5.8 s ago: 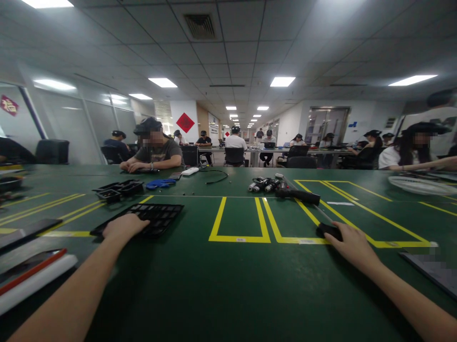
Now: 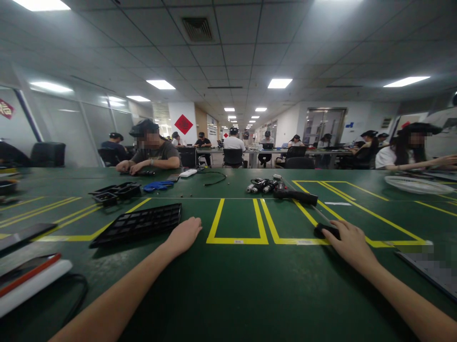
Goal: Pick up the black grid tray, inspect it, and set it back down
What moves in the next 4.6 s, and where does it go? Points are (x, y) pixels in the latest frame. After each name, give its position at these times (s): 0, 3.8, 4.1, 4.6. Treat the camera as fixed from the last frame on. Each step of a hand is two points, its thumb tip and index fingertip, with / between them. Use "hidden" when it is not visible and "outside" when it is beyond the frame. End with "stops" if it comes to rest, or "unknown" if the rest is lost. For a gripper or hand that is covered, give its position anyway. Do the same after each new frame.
black grid tray: (141, 224) (286, 275) stops
left hand: (202, 228)/(201, 230) (251, 261)/(253, 267) (250, 263)/(253, 266) (259, 276)/(252, 255)

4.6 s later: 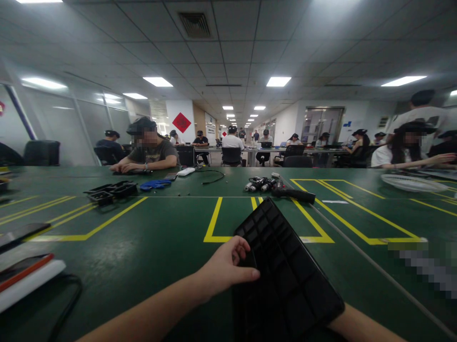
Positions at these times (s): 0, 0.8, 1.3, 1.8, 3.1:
black grid tray: (283, 274) (170, 208) (148, 221) stops
left hand: (256, 275)/(249, 254) (178, 210)/(165, 219) (160, 212)/(152, 215) (209, 234)/(218, 224) (161, 218)/(146, 223)

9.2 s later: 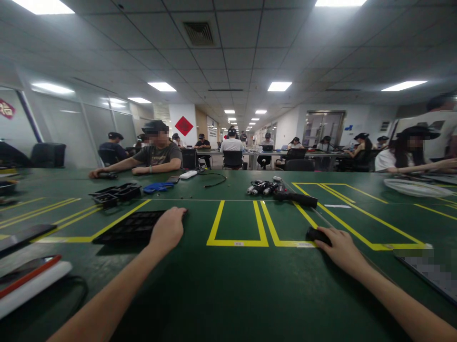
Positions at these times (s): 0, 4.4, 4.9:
black grid tray: (143, 226) (289, 275) (288, 274)
left hand: (177, 218)/(182, 214) (253, 265)/(256, 270) (252, 257)/(248, 254)

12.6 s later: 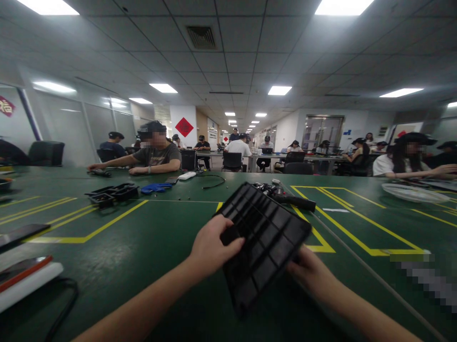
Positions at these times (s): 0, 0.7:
black grid tray: (257, 241) (141, 225)
left hand: (237, 238)/(231, 231) (156, 213)/(147, 219)
right hand: (286, 255)/(279, 237) (324, 241)/(324, 232)

